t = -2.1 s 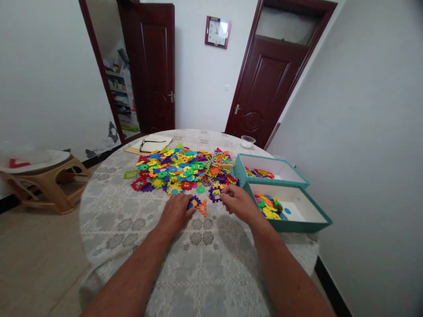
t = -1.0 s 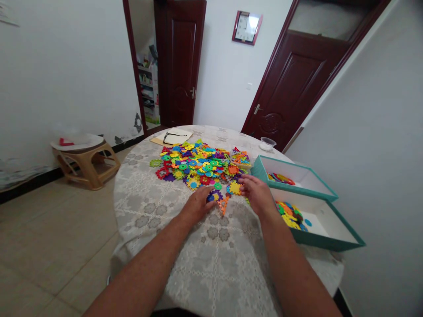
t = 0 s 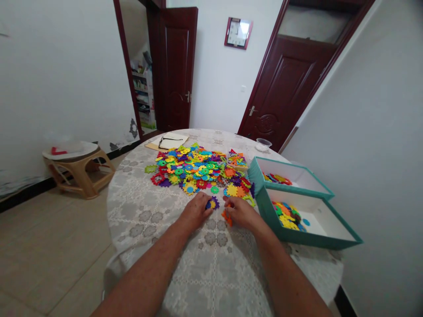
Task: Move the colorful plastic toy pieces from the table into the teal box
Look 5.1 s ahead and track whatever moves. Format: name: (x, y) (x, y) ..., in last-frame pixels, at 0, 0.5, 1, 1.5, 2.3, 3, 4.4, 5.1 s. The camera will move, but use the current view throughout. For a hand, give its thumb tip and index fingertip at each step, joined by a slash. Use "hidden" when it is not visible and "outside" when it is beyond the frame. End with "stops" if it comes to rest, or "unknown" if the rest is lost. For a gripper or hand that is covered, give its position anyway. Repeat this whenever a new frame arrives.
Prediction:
left hand: (211, 210)/(214, 201) (211, 210)/(214, 196) (212, 208)/(214, 193) (221, 212)/(225, 192) (218, 203)/(218, 194) (221, 208)/(222, 197) (228, 193)/(231, 184) (250, 191)/(246, 180)
right hand: (228, 210)/(225, 211) (235, 175)/(234, 170) (220, 199)/(220, 195) (222, 191)/(214, 198) (277, 187)/(271, 181) (225, 204)/(221, 200) (219, 208)/(216, 206) (206, 224)/(200, 215)

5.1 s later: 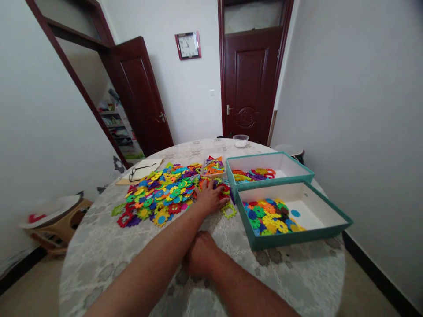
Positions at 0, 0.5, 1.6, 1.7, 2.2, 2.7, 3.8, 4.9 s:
red toothed pieces: hidden hidden (192, 225) (191, 225) (194, 226) (197, 231) (207, 216) (194, 225)
left hand: (229, 198)/(224, 187) (221, 207)/(219, 191) (180, 236)/(190, 228) (179, 235)/(190, 229) (180, 231)/(192, 221) (190, 233)/(193, 220) (194, 229)/(195, 217) (188, 220)/(193, 220)
right hand: (181, 257)/(175, 248) (183, 264)/(175, 257) (204, 222)/(200, 220) (209, 220)/(206, 214) (216, 218)/(207, 214) (203, 227)/(205, 222) (211, 213)/(210, 210) (197, 220)/(200, 215)

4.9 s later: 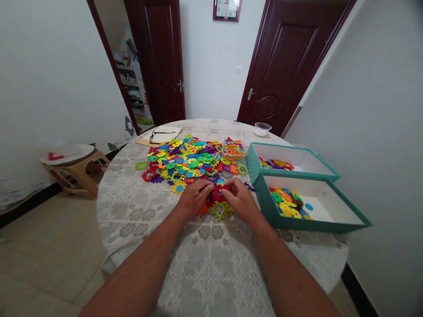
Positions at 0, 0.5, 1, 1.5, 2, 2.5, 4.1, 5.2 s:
red toothed pieces: (219, 194) (232, 198) (231, 206) (226, 202) (217, 204) (235, 192) (271, 160) hidden
yellow gear ring: hidden hidden hidden hidden hidden (227, 206) (227, 206) (228, 197)
left hand: (214, 188)/(216, 189) (220, 219)/(221, 204) (214, 209)/(219, 202) (215, 192)/(212, 192) (213, 186)/(209, 189) (209, 188)/(210, 183) (197, 213)/(200, 186) (198, 199)/(201, 192)
right hand: (223, 190)/(225, 186) (236, 194)/(233, 194) (235, 204)/(234, 204) (230, 199)/(225, 194) (218, 204)/(216, 196) (236, 191)/(231, 178) (278, 157)/(283, 147) (226, 198)/(227, 199)

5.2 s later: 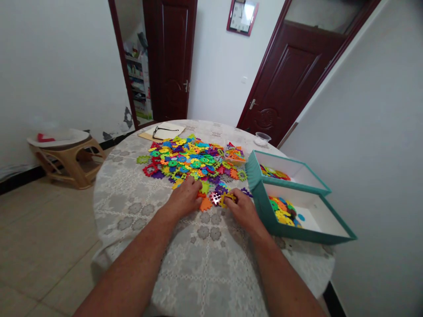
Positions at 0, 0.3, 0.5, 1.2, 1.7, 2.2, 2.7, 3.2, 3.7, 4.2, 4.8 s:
yellow gear ring: (228, 200) (221, 198) (220, 201) (221, 204) (219, 202) (207, 187) hidden hidden hidden hidden hidden
purple square lattice pieces: (216, 197) (216, 197) (217, 197) (218, 196) (219, 193) (222, 204) (223, 200) (221, 199) (233, 193) (219, 189) (226, 193)
left hand: (199, 199)/(202, 192) (207, 199)/(204, 194) (211, 199)/(212, 194) (214, 205)/(219, 191) (213, 197)/(215, 192) (200, 183)/(202, 172) (205, 186)/(211, 187) (213, 198)/(216, 196) (209, 190)/(208, 186) (216, 193)/(210, 190) (218, 196)/(218, 184)
right hand: (227, 200)/(227, 201) (222, 198)/(220, 190) (223, 199)/(221, 192) (221, 205)/(222, 201) (221, 202)/(220, 189) (219, 210)/(216, 195) (223, 201)/(218, 200) (227, 194)/(224, 203) (238, 189)/(232, 194) (220, 201)/(219, 198) (223, 195)/(222, 190)

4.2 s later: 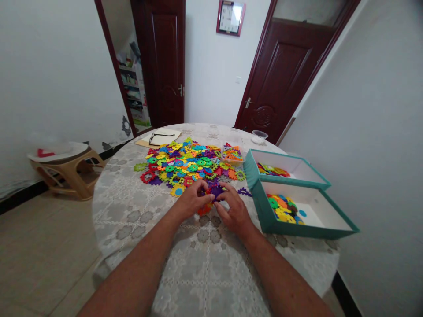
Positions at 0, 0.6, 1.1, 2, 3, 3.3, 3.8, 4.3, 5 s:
purple square lattice pieces: (215, 191) (223, 195) (275, 162) hidden hidden hidden hidden hidden hidden
lime green gear ring: (223, 194) (223, 194) (223, 194) (225, 196) (221, 196) (220, 196) (220, 196) (220, 195) (268, 164)
lime green square piece: hidden hidden (201, 192) (206, 192) (221, 195) (219, 195) (219, 196) (216, 194) (268, 164)
left hand: (213, 196)/(207, 192) (215, 198)/(215, 186) (195, 185)/(194, 186) (203, 198)/(207, 188) (184, 191)/(177, 185) (188, 190)/(188, 188) (195, 186)/(195, 185) (208, 193)/(204, 199) (202, 204)/(203, 193)
right hand: (218, 203)/(216, 201) (221, 197)/(219, 192) (274, 164)/(277, 158) (227, 197)/(227, 191) (221, 197)/(221, 197) (220, 198)/(221, 199) (220, 198)/(220, 198) (216, 199)/(216, 190) (268, 167)/(268, 164)

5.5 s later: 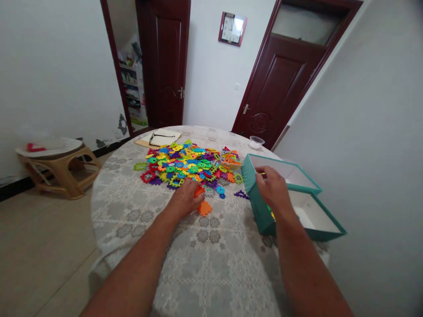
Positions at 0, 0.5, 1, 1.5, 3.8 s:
orange square piece: (205, 209) (205, 210) (208, 206) (215, 199) (224, 194)
dark orange gear piece: (199, 192) (191, 183) (205, 193) (216, 198) (227, 193)
left hand: (200, 195)/(202, 189) (194, 185)/(194, 183) (199, 197)/(208, 189) (195, 190)/(202, 185) (209, 201)/(206, 193)
right hand: (256, 176)/(253, 172) (205, 216)/(206, 203) (212, 206)/(211, 199) (218, 202)/(216, 195) (228, 194)/(226, 194)

